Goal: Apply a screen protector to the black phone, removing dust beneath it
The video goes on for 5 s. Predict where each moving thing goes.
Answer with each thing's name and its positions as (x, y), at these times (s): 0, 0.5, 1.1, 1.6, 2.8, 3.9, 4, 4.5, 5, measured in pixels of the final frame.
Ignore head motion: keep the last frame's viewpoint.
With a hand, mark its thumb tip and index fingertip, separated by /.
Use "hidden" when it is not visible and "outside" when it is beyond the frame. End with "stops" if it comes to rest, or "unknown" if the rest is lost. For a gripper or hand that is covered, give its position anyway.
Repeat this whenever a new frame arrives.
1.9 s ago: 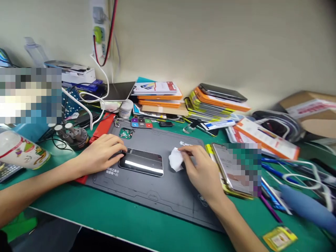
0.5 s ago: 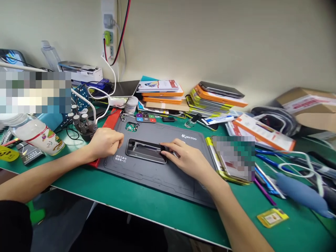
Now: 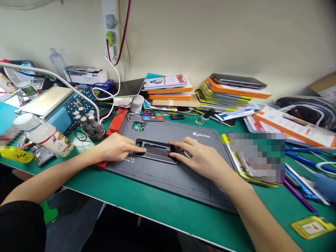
left hand: (126, 147)/(143, 150) (126, 150)/(142, 155) (124, 152)/(132, 159) (128, 143)/(134, 147) (144, 124)/(143, 123) (144, 125)/(146, 125) (145, 126)/(146, 126) (145, 127)/(145, 127) (137, 122)/(140, 123)
right hand: (172, 153)/(169, 144) (171, 152)/(169, 145) (170, 151)/(169, 145) (170, 150)/(169, 145) (174, 146)/(170, 145) (148, 127)/(149, 127) (148, 127)/(149, 128) (146, 129)/(149, 127) (187, 123)/(181, 120)

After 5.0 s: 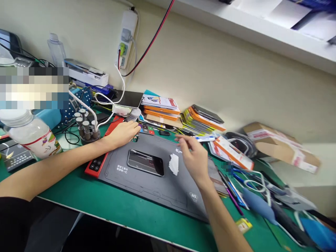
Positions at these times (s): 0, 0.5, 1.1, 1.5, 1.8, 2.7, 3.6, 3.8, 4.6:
white cleaning wipe: (174, 164) (172, 166) (160, 164) (136, 155) (138, 152) (162, 167) (162, 170) (162, 168) (153, 159)
left hand: (134, 131)/(135, 133) (140, 132)/(139, 131) (133, 149)/(132, 148) (129, 148)/(131, 150) (126, 150)/(129, 149) (140, 159)/(132, 155) (139, 171)/(138, 163) (139, 171)/(137, 162) (130, 144)/(134, 143)
right hand: (179, 141)/(174, 137) (175, 166)/(170, 166) (159, 178)/(153, 166) (138, 165)/(132, 158) (132, 161)/(126, 155) (163, 179)/(155, 169) (162, 183)/(157, 171) (163, 179)/(158, 171) (155, 169)/(148, 164)

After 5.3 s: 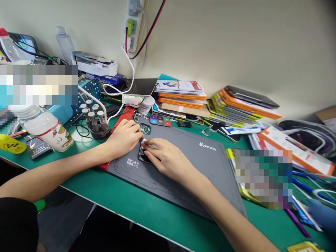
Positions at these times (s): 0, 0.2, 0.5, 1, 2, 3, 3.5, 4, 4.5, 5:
white cleaning wipe: (144, 143) (158, 143) (173, 147) hidden hidden (190, 163) (192, 164) (192, 165) (195, 170) (198, 175)
left hand: (141, 137)/(142, 138) (143, 139)/(142, 139) (147, 146)/(144, 142) (148, 153)/(157, 147) (147, 165)/(149, 156) (150, 159)/(155, 153) (151, 159)/(156, 153) (152, 159)/(155, 153) stops
right hand: (149, 153)/(143, 150) (163, 152)/(155, 148) (179, 152)/(173, 152) (181, 152)/(177, 149) (184, 166)/(177, 152) (188, 169)/(181, 162) (189, 171)/(181, 163) (189, 171)/(185, 161) (184, 171)/(186, 161) (195, 173)/(187, 157)

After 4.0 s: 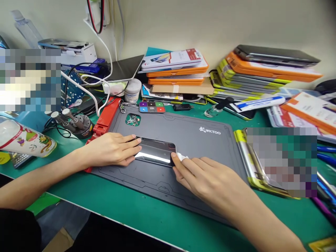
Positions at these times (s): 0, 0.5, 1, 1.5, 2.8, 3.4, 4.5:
white cleaning wipe: (182, 157) (183, 164) (190, 167) (207, 148) stops
left hand: (134, 157)/(139, 149) (134, 157)/(138, 149) (134, 156)/(138, 149) (132, 156)/(138, 148) (132, 155)/(140, 148) (134, 165)/(138, 128) (134, 164)/(129, 139)
right hand: (177, 165)/(173, 155) (171, 167)/(175, 153) (186, 166)/(180, 147) (167, 164)/(170, 134) (166, 161)/(164, 140) (165, 161)/(166, 138) (163, 163)/(165, 140)

